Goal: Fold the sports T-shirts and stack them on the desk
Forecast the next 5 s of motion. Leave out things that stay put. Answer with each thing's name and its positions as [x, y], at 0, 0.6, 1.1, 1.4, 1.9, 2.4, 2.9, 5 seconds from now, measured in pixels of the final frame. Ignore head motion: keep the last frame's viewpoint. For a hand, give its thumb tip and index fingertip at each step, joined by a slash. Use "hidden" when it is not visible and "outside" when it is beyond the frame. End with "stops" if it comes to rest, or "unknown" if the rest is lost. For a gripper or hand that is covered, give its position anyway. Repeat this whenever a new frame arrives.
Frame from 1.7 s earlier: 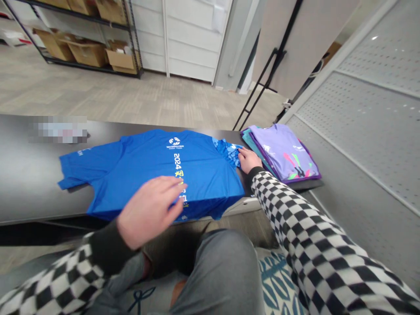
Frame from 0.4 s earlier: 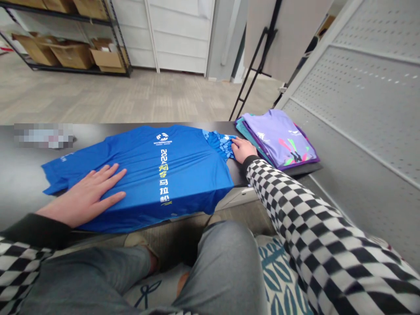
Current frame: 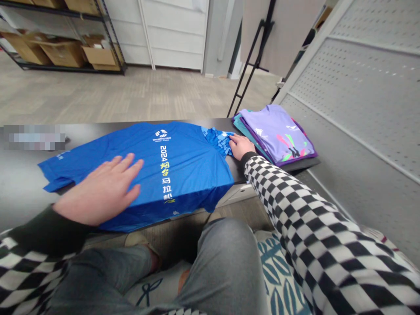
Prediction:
blue sports T-shirt: [152, 168] [150, 174] [149, 175] [155, 171] [168, 171] [168, 175] [166, 176] hidden
smartphone: [37, 138] [37, 138] [37, 138] [37, 138] [37, 138] [37, 138] [37, 138] outside
left hand: [140, 185]/[143, 164] [229, 186]/[233, 180] [229, 190]/[236, 173] [233, 195]/[234, 169] [119, 161]/[108, 149] [163, 137]/[158, 128] [174, 133]/[168, 125] [10, 156]/outside

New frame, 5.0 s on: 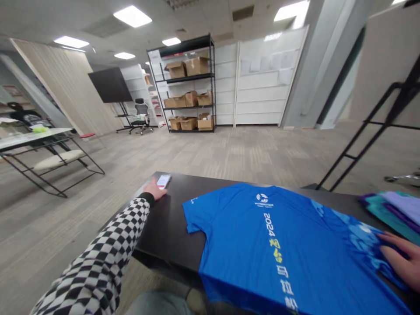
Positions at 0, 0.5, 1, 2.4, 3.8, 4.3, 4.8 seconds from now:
blue sports T-shirt: hidden hidden [275, 245] [255, 245] [253, 248] [275, 265] [275, 263]
left hand: [166, 190]/[156, 180] [156, 187]/[147, 176] [198, 205]/[202, 199] [236, 196]/[233, 184] [189, 194]/[185, 194] [265, 197]/[260, 191] [220, 191]/[220, 191]

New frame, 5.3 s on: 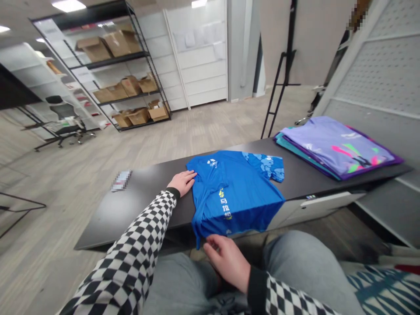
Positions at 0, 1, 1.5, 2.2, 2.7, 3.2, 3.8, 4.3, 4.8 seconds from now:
blue sports T-shirt: [233, 192] [231, 189] [231, 190] [232, 190] [235, 189] [239, 188] [241, 190] [241, 190] [237, 191]
left hand: [194, 180]/[197, 174] [198, 179]/[197, 170] [198, 179]/[197, 170] [199, 180]/[196, 169] [200, 179]/[204, 173] [225, 181]/[225, 172] [233, 175]/[231, 167] [211, 170]/[211, 166] [197, 182]/[196, 173]
right hand: [206, 244]/[206, 249] [217, 223]/[218, 229] [217, 223]/[218, 235] [220, 222]/[226, 227] [221, 216]/[224, 231] [219, 215]/[222, 229] [221, 219]/[220, 230] [223, 220]/[221, 227] [224, 221]/[224, 229]

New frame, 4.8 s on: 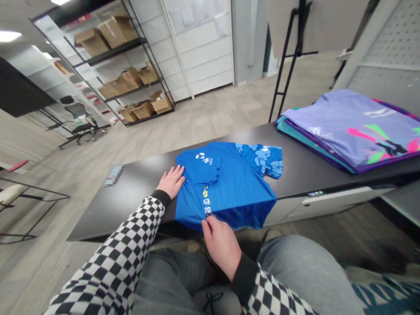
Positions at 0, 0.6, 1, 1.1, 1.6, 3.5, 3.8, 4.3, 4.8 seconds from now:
blue sports T-shirt: [223, 186] [223, 187] [220, 189] [221, 188] [212, 187] [208, 188] [208, 191] [210, 185] [206, 183]
left hand: [184, 177]/[184, 167] [186, 177]/[185, 167] [188, 177]/[186, 167] [188, 177]/[186, 167] [185, 175]/[180, 162] [183, 180]/[186, 170] [182, 175]/[184, 172] [181, 162]/[181, 164] [178, 158]/[179, 162]
right hand: [205, 220]/[205, 228] [210, 225]/[212, 231] [257, 172]/[256, 176] [246, 160]/[245, 161] [192, 163]/[198, 151] unknown

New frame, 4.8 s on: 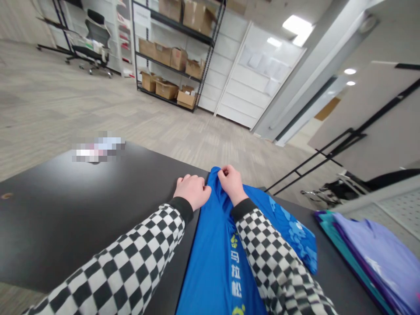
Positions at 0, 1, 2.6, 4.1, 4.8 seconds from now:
blue sports T-shirt: [226, 247] [228, 241] [241, 252] [229, 250] [220, 230]
left hand: [206, 185]/[202, 191] [213, 177]/[214, 171] [234, 209]/[233, 189] [253, 233]/[256, 228] [279, 285]/[283, 280]
right hand: [221, 171]/[220, 174] [219, 171]/[219, 175] [306, 219]/[310, 225] [255, 192]/[249, 189] [250, 180]/[244, 180]

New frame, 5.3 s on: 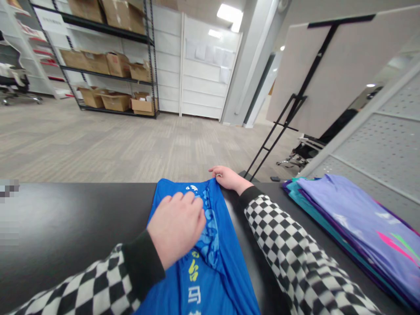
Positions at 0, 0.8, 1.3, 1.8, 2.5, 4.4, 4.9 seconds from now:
blue sports T-shirt: [196, 258] [193, 259] [195, 287] [200, 273] [187, 254] [174, 290] [180, 281]
left hand: [202, 212]/[197, 215] [171, 202]/[166, 204] [210, 272]/[208, 257] [198, 276]/[186, 270] outside unknown
right hand: [219, 178]/[212, 181] [220, 176]/[214, 179] [204, 181]/[211, 183] stops

